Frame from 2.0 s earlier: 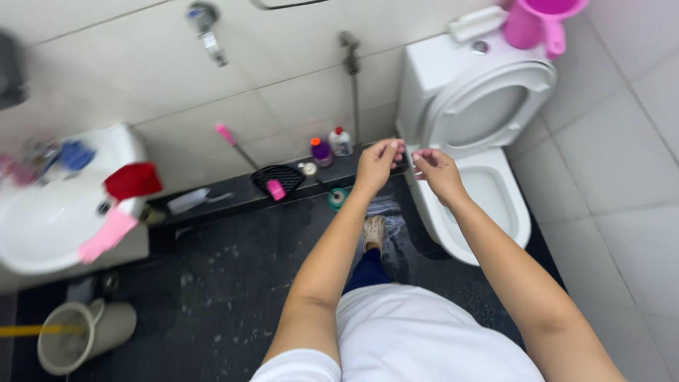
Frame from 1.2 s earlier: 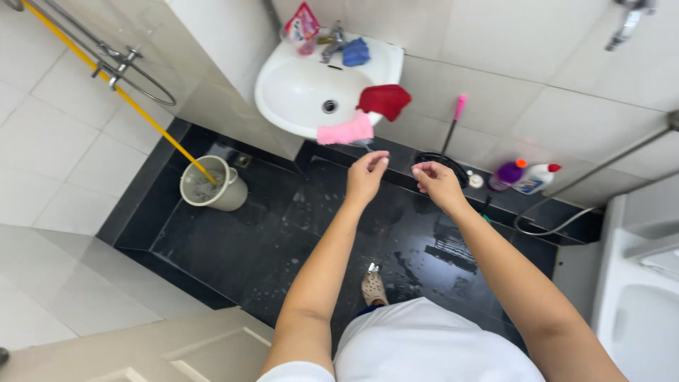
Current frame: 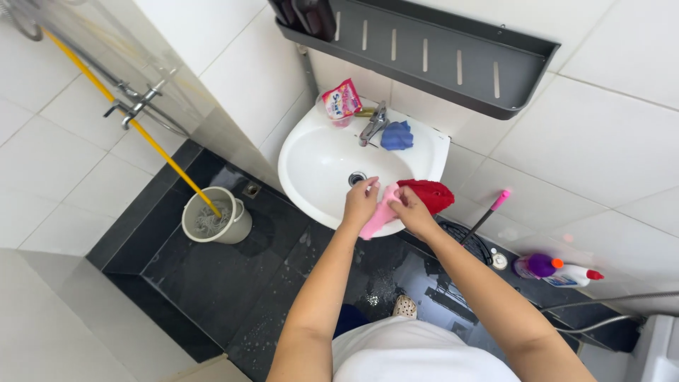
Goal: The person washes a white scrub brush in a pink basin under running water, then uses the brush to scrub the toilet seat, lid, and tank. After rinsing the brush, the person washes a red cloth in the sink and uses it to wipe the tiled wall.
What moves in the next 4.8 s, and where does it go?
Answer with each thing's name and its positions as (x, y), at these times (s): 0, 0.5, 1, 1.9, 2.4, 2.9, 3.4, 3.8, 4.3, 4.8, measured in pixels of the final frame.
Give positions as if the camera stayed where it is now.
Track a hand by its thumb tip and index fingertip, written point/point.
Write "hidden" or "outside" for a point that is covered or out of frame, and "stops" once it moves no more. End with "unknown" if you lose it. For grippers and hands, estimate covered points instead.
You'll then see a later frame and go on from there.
red cloth: (429, 195) (429, 195) (416, 170) (379, 168) (379, 168) (379, 168) (379, 168) (372, 153) (350, 123) (346, 129)
pink cloth: (382, 211) (417, 156) (426, 106) (438, 137) (426, 158) (441, 143) stops
chrome sink faucet lever: (379, 115) (379, 115) (379, 115) (379, 115) (379, 115) (379, 115) (355, 37) outside stops
left hand: (380, 186)/(378, 180) (409, 143)/(409, 152) (405, 110)/(406, 101) (419, 144)/(423, 132) (399, 147)/(405, 135) (362, 119)/(368, 120) (352, 107)/(359, 109) (356, 104)/(359, 110) (331, 102)/(341, 92) (338, 80)/(337, 85)
right hand: (388, 205)/(390, 200) (436, 142)/(443, 138) (422, 161)/(439, 147) (431, 154)/(438, 140) (400, 168)/(401, 156) (375, 100)/(371, 87) (372, 75)/(373, 62) (347, 144)/(364, 132) (347, 94)/(349, 88) (345, 100)/(345, 104)

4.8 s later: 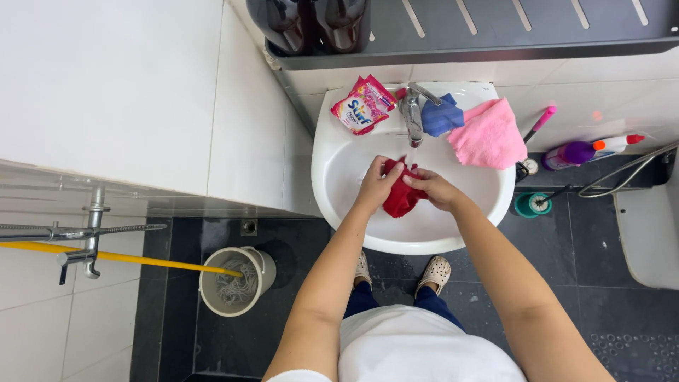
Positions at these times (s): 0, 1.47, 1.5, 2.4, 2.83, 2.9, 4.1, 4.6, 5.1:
red cloth: (401, 191) (404, 181) (406, 178) (398, 188) (391, 186) (390, 191) (401, 197) (388, 207) (387, 192)
left hand: (399, 165)/(394, 166) (391, 179)/(389, 167) (388, 181)/(387, 172) (380, 158)/(372, 161) (372, 181)/(370, 168) (383, 185)/(382, 171) (419, 205)/(408, 207) (393, 199)/(383, 194) (363, 192)/(362, 170)
right hand: (406, 177)/(403, 176) (419, 162)/(412, 152) (427, 158)/(418, 149) (410, 162)/(404, 164) (394, 186)/(401, 181) (389, 197)/(396, 192) (406, 178)/(402, 188) (404, 175)/(399, 173) (400, 193)/(399, 188)

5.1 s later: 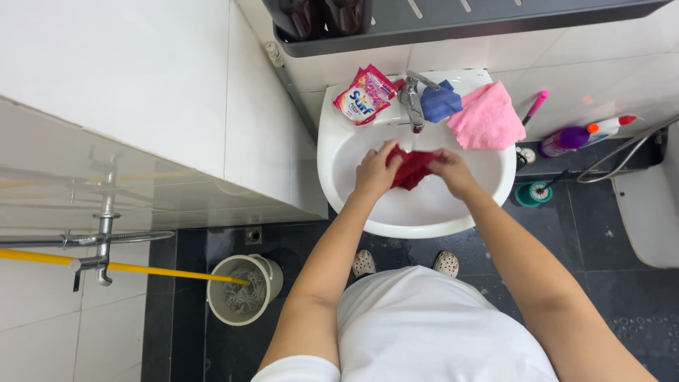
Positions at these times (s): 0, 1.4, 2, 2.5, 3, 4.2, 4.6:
red cloth: (412, 168) (428, 183) (450, 163) (446, 180) (439, 170) (433, 173) (434, 179)
left hand: (397, 154)/(396, 135) (402, 173)/(394, 152) (449, 173)/(441, 152) (445, 156)/(437, 157) (418, 151)/(405, 149) (413, 149)/(411, 152) (434, 158)/(436, 155)
right hand: (426, 164)/(425, 160) (445, 169)/(460, 156) (468, 149)/(461, 143) (457, 151)/(446, 164) (472, 141)/(467, 143) (462, 163)/(459, 167) (449, 150)/(445, 147)

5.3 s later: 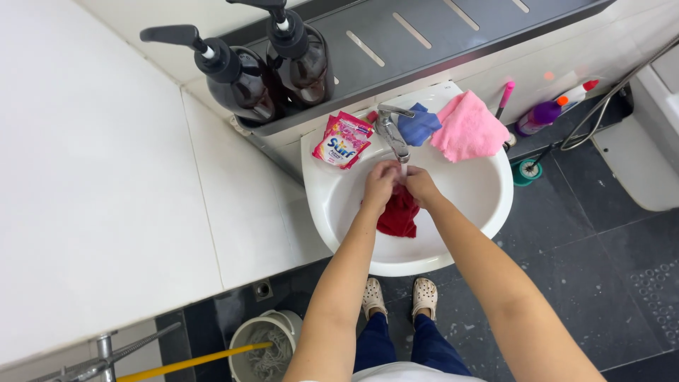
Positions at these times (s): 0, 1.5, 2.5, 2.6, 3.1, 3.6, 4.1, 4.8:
red cloth: (399, 211) (405, 187) (385, 180) (379, 181) (395, 192) (389, 195) (370, 204) (378, 206)
chrome sink faucet lever: (396, 110) (396, 110) (365, 104) (362, 107) (340, 106) stops
left hand: (394, 169)/(398, 165) (405, 195)/(408, 177) (384, 160)/(376, 159) (373, 160)/(366, 153) (396, 174)/(391, 172) (381, 178)/(385, 175) (385, 189)/(394, 194) (395, 194)/(385, 195)
right hand: (398, 175)/(393, 172) (422, 173)/(418, 187) (377, 130)/(372, 110) (376, 133)/(371, 116) (406, 174)/(385, 180) (405, 188)/(395, 180) (356, 240)/(348, 242) (351, 235)/(345, 232)

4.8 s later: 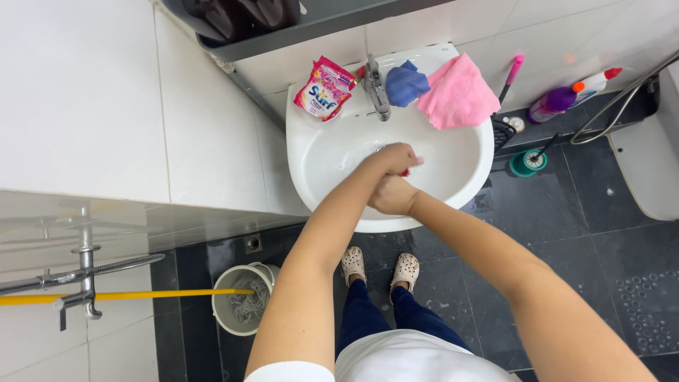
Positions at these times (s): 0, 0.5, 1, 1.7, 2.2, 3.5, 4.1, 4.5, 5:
red cloth: (403, 173) (415, 164) (388, 159) hidden hidden outside outside outside outside
left hand: (423, 163)/(411, 164) (407, 138)/(401, 140) (403, 143)/(411, 126) (401, 167)/(405, 167) (414, 168)/(417, 170) outside outside outside outside
right hand: (372, 200)/(366, 196) (432, 147)/(423, 146) (385, 174)/(380, 181) (362, 200)/(354, 194) (369, 202)/(362, 194) outside outside outside outside

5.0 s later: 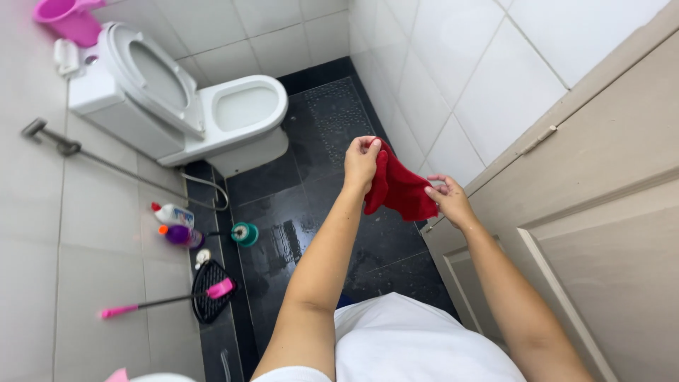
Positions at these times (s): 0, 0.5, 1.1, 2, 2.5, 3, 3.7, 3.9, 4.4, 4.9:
red cloth: (398, 186) (410, 161) (420, 144) (513, 119) outside outside outside outside outside outside
left hand: (378, 141)/(380, 141) (415, 137)/(418, 127) (417, 130)/(429, 120) (485, 71)/(484, 66) outside outside outside outside outside outside
right hand: (427, 190)/(426, 183) (418, 138)/(416, 135) (437, 131)/(431, 127) (571, 133)/(558, 126) (674, 4)/outside outside outside outside outside outside

